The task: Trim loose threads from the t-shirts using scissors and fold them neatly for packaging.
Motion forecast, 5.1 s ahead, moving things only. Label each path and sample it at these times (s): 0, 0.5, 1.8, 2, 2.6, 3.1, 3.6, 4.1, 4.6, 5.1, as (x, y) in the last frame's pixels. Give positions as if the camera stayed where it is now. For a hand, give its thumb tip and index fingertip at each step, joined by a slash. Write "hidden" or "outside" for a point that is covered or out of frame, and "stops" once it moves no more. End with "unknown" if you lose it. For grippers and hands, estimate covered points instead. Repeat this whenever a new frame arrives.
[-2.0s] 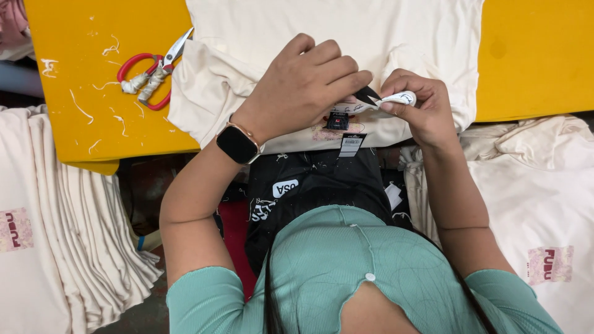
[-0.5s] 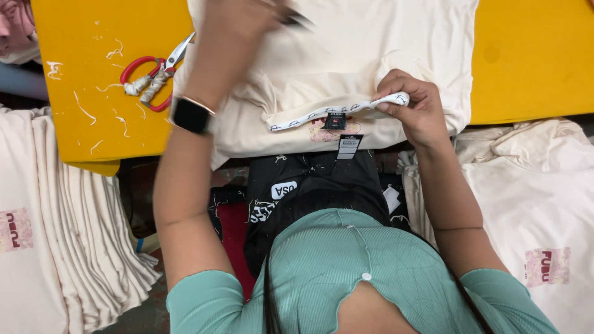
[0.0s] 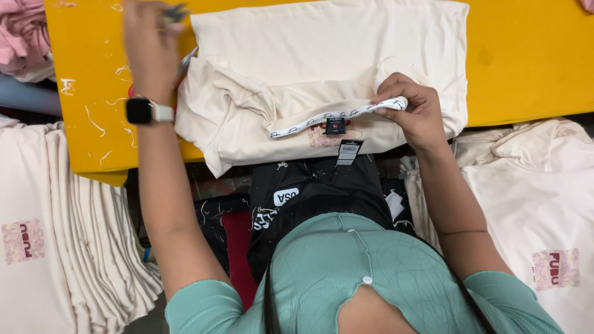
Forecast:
black thread snips: (171, 16) (353, 104) (353, 99) (352, 99) (347, 102) (339, 96) (345, 96) (349, 98) (352, 95) (353, 94)
left hand: (174, 28)/(169, 11) (350, 89)/(362, 91) (349, 98)/(359, 89) (362, 118)/(358, 89) (350, 107)/(364, 95) (346, 107)/(351, 82) (352, 99)/(353, 89) (354, 102)/(356, 90) (359, 98)/(357, 87) (360, 93)/(357, 83)

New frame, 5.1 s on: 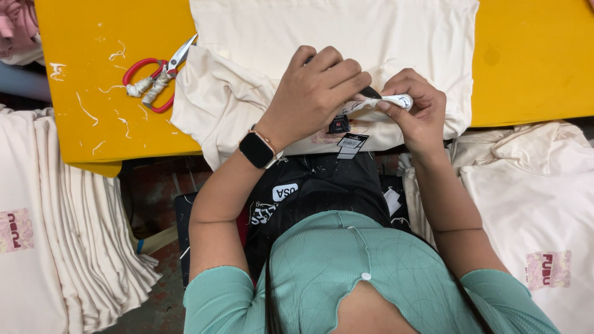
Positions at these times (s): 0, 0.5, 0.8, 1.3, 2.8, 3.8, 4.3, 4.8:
black thread snips: (363, 91) (131, 26) (322, 94) (357, 103) (122, 40) stops
left hand: (366, 90)/(363, 79) (140, 34)/(132, 17) (322, 95)/(326, 80) (354, 87)/(362, 92) (392, 117)/(390, 111) (351, 31)/(336, 32) (355, 124)/(354, 129) (348, 124)/(341, 130)
right hand: (376, 101)/(382, 98) (381, 101)/(384, 94) (379, 104)/(384, 99) (377, 108)/(382, 102) (416, 51)/(421, 44) (362, 138)/(357, 122) (351, 134)/(358, 124) (354, 123)/(362, 121)

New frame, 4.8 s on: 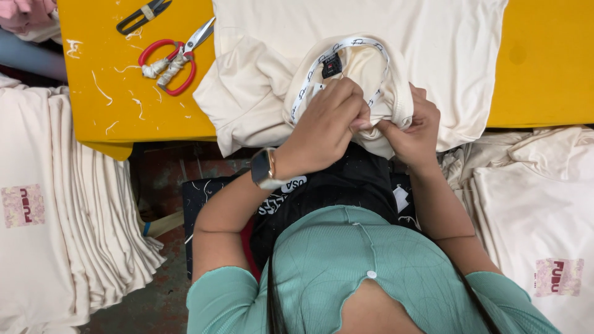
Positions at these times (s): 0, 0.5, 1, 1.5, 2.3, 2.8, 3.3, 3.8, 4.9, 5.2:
black thread snips: (144, 16) (232, 50) (345, 94) (373, 100) (386, 99) (366, 84) (374, 89) (379, 104) (381, 111) (362, 94)
left hand: (368, 113)/(360, 120) (187, 13)/outside (357, 104)/(350, 83) (379, 112)/(386, 82) (384, 109)/(383, 87) (380, 95)/(385, 92) (377, 108)/(372, 89) (377, 112)/(370, 94) (375, 105)/(384, 106) (367, 98)/(373, 95)
right hand: (371, 114)/(380, 112) (391, 114)/(394, 95) (390, 114)/(394, 92) (388, 111)/(396, 99) (379, 107)/(399, 102) (384, 109)/(402, 94) (381, 110)/(403, 91) (383, 111)/(410, 94) (388, 111)/(405, 96) (388, 107)/(405, 89)

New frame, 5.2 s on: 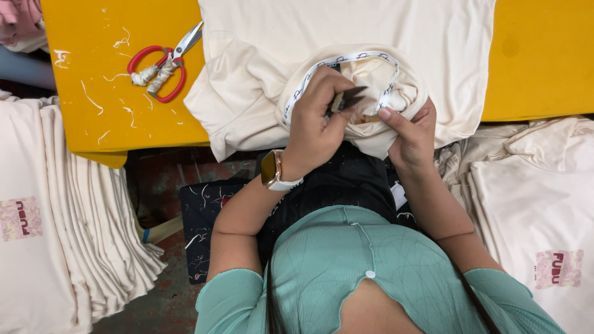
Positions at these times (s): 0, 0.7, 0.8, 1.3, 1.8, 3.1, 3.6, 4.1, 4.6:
black thread snips: (342, 100) (345, 93) (350, 94) (353, 95) (368, 106) (354, 102) (377, 104) (372, 110) (292, 50)
left hand: (354, 99)/(359, 97) (364, 104)/(366, 103) (368, 108)/(368, 102) (362, 112)/(353, 88) (369, 116)/(367, 95) (371, 116)/(371, 96) (362, 111)/(369, 100) (368, 115)/(357, 100) (284, 58)/(280, 50)

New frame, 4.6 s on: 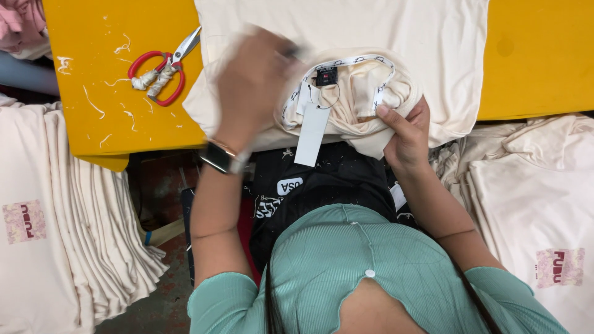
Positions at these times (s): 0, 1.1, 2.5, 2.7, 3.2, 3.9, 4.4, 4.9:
cream t-shirt: (343, 60) (351, 72) (332, 77) (334, 77) (329, 83) stops
black thread snips: (286, 50) (123, 60) stops
left hand: (282, 60)/(278, 52) (358, 84)/(369, 72) (258, 54)/(273, 56) (255, 67)/(264, 61) (285, 119)/(292, 121) (286, 120)/(295, 123) (286, 121)/(296, 123) (291, 122)/(298, 123)
right hand: (379, 109)/(391, 77) (363, 88)/(361, 82) (305, 124)/(313, 98) (294, 108)/(306, 105) (300, 120)/(311, 117) (327, 112)/(323, 114) (320, 113)/(315, 112) (327, 111)/(323, 112)

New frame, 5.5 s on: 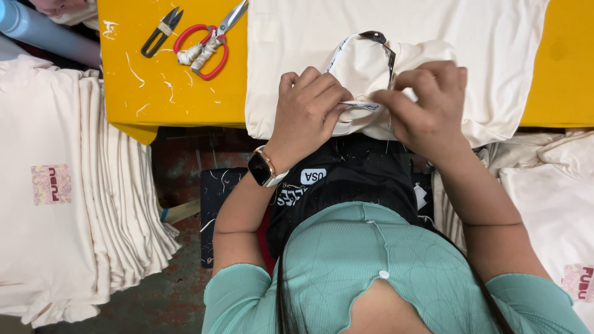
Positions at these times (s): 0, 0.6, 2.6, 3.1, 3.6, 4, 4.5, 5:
cream t-shirt: (388, 65) (382, 68) hidden hidden (370, 62) (444, 102) (416, 87) (406, 101)
left hand: (338, 100)/(344, 103) (348, 97)/(345, 98) (212, 7)/(213, 12) unknown

